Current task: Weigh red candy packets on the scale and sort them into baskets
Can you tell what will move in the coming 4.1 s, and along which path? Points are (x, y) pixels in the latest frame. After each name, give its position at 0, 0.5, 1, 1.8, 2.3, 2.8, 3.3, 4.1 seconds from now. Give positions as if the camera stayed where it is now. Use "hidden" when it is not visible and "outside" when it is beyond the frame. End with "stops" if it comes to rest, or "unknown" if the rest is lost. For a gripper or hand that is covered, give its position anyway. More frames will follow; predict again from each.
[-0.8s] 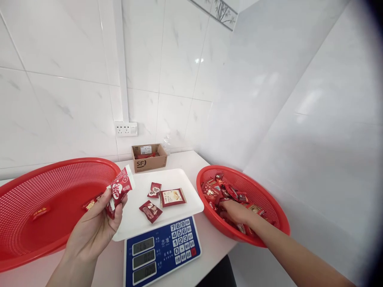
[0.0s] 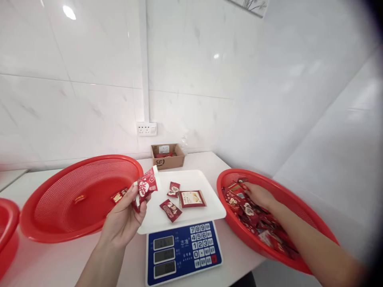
small orange-red candy: hidden (199, 184) (174, 200) (176, 203) stops
dark red candy packet: (171, 210) (171, 210) (171, 210) (172, 213) (170, 213) (170, 212) (168, 212) (163, 213)

